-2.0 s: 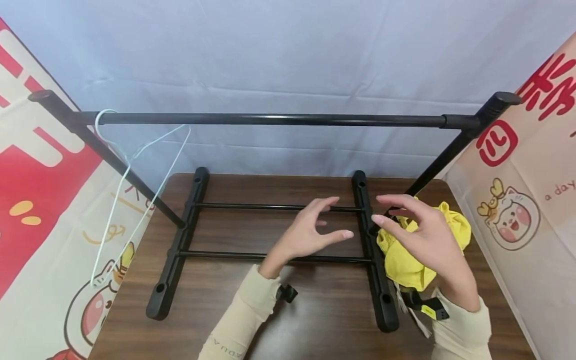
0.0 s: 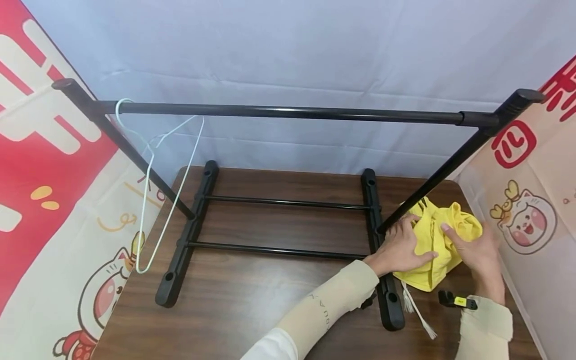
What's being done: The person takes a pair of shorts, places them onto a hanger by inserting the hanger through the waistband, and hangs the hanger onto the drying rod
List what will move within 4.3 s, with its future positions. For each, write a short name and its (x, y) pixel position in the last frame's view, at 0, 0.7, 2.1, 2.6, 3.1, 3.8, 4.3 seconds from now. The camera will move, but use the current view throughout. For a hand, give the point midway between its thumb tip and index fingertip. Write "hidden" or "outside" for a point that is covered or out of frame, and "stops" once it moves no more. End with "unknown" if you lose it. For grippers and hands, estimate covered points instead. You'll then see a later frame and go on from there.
yellow shorts: (436, 240) (437, 240) (461, 227) (485, 226) hidden (392, 218) (334, 213)
left hand: (434, 232) (428, 224) (449, 229) (466, 236) (454, 254) (344, 224) (291, 210)

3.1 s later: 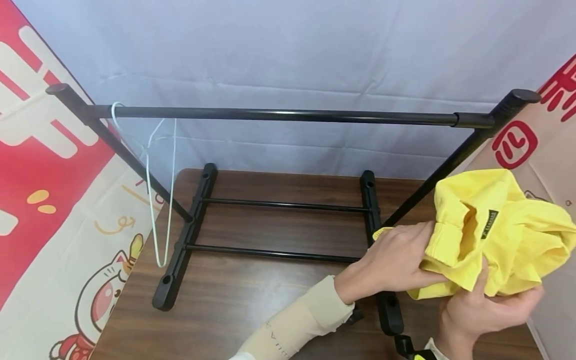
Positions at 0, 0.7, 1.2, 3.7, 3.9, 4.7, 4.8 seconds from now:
yellow shorts: (493, 235) (369, 226) (324, 219) (319, 236) (313, 242) (310, 253) (306, 253)
left hand: (452, 257) (340, 227) (287, 213) (299, 197) (290, 193) (290, 209) (284, 208)
right hand: (503, 252) (422, 246) (404, 236) unknown

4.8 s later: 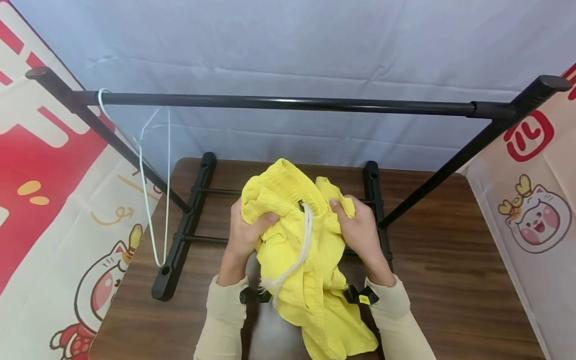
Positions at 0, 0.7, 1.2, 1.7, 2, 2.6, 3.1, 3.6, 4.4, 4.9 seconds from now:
yellow shorts: (304, 250) (296, 242) (307, 248) (336, 223) (338, 221) (336, 235) (323, 250) (311, 245) (307, 245) (312, 245)
left hand: (282, 204) (273, 195) (292, 191) (269, 203) (262, 192) (298, 193) (306, 198) (302, 206) (283, 198) (269, 196)
right hand: (339, 206) (342, 201) (312, 214) (358, 194) (362, 187) (339, 192) (322, 209) (363, 189) (347, 193) (366, 190)

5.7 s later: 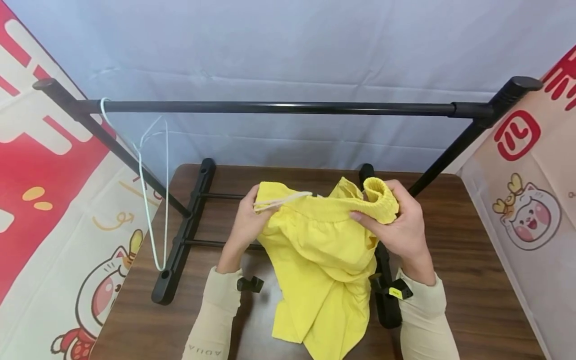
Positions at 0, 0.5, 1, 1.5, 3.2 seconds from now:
yellow shorts: (322, 255) (321, 261) (321, 271) (325, 266) (311, 196)
left hand: (283, 194) (265, 192) (281, 152) (278, 180) (225, 107)
right hand: (366, 203) (374, 212) (357, 230) (364, 219) unknown

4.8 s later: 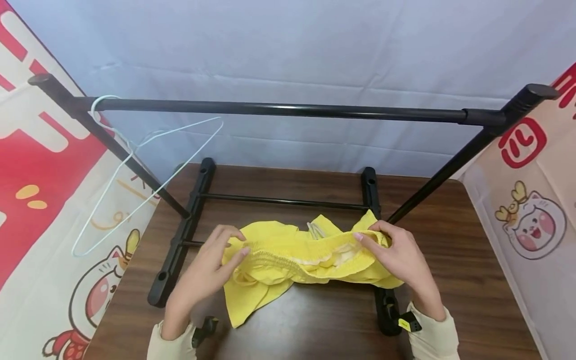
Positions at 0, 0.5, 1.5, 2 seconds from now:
light blue wire hanger: (140, 166) (140, 166) (147, 150) (144, 146)
left hand: (253, 243) (178, 177) (164, 138) (154, 136)

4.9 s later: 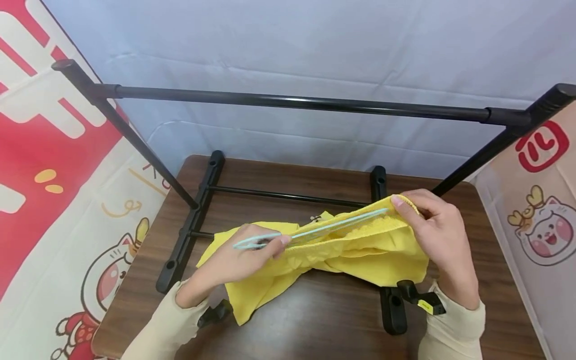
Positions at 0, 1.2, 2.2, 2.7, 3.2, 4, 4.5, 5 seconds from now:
yellow shorts: (320, 252) (300, 251) (307, 250) (299, 240) (259, 219) (291, 253) (290, 262) (272, 261)
light blue wire hanger: (292, 237) (286, 213) (315, 197) (289, 183) (195, 149) (293, 211) (274, 228) (248, 220)
left hand: (286, 251) (287, 213) (244, 224) (220, 213) unknown
right hand: (395, 202) (361, 226) (407, 210) (401, 216) (398, 247) (376, 229) (364, 230) (454, 189)

